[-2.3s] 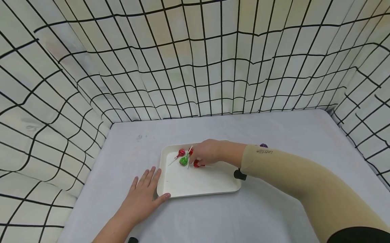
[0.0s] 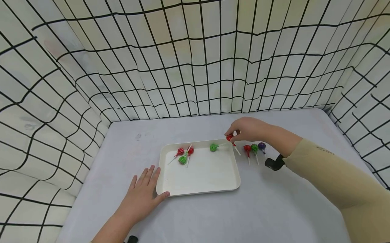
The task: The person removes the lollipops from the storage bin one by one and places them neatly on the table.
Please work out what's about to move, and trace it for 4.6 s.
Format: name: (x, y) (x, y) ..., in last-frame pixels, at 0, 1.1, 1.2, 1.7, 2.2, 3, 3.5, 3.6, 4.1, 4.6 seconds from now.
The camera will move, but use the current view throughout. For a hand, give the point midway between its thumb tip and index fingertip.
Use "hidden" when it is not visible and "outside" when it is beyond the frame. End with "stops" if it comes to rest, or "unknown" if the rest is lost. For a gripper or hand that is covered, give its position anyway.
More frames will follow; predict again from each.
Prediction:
red lollipop: (230, 138) (271, 143) stops
right hand: (221, 140) (260, 145) (260, 145) (258, 144) (260, 145) (258, 140) (254, 137) (250, 137) (221, 139) (204, 145)

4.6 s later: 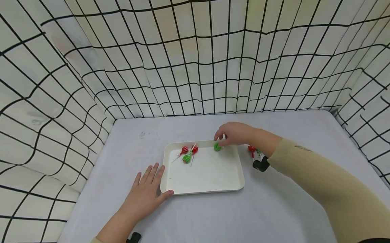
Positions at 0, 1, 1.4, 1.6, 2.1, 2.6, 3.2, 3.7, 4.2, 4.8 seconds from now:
green lollipop: (217, 147) (218, 148) (215, 156) (213, 158) (213, 159) (215, 159) (215, 160) (215, 159) (215, 155) (220, 143)
right hand: (209, 145) (209, 151) (207, 158) (205, 160) (203, 158) (205, 159) (207, 161) (207, 160) (207, 157) (211, 146)

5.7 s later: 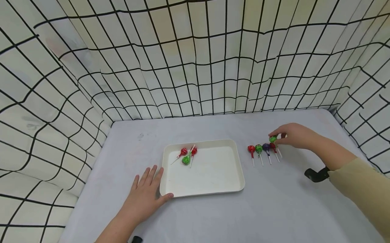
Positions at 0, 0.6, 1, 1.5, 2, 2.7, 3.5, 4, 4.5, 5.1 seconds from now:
green lollipop: (272, 139) (282, 143) stops
right hand: (263, 140) (273, 144) (272, 145) (270, 144) (270, 141) (250, 138) (194, 150) (181, 159) (179, 163) (181, 169)

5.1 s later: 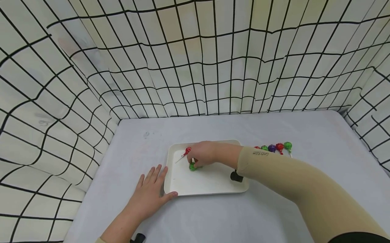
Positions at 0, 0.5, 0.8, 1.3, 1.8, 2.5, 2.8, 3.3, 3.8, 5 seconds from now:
green lollipop: (193, 167) (192, 166) (192, 166) (196, 167) (196, 159) (214, 146) (234, 141) (280, 143) (297, 142) (295, 145)
right hand: (185, 167) (185, 167) (184, 168) (188, 169) (188, 161) (205, 147) (225, 142) (268, 143) (285, 143) (284, 142)

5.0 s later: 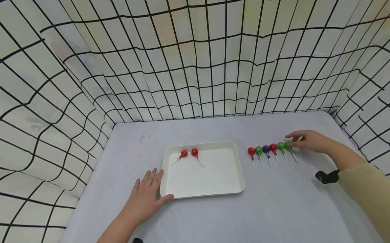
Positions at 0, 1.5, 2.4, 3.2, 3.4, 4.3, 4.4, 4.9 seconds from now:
right hand: (277, 142) (198, 141) (187, 154) (188, 157) (188, 158) (190, 159) (190, 159) (189, 156)

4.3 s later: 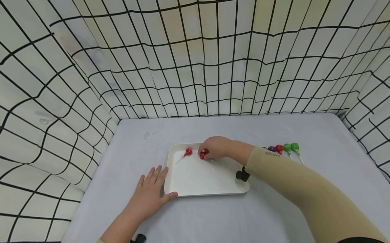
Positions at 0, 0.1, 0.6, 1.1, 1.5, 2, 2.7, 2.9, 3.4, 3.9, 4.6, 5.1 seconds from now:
red lollipop: (202, 155) (203, 155) (202, 153) (207, 145) (220, 137) (253, 136) (307, 142) (305, 144) (301, 145) (301, 145) (301, 146) hidden
right hand: (194, 157) (194, 157) (193, 154) (199, 147) (211, 139) (244, 137) (295, 143) (295, 144) (291, 145) (291, 144) (288, 139) (259, 136)

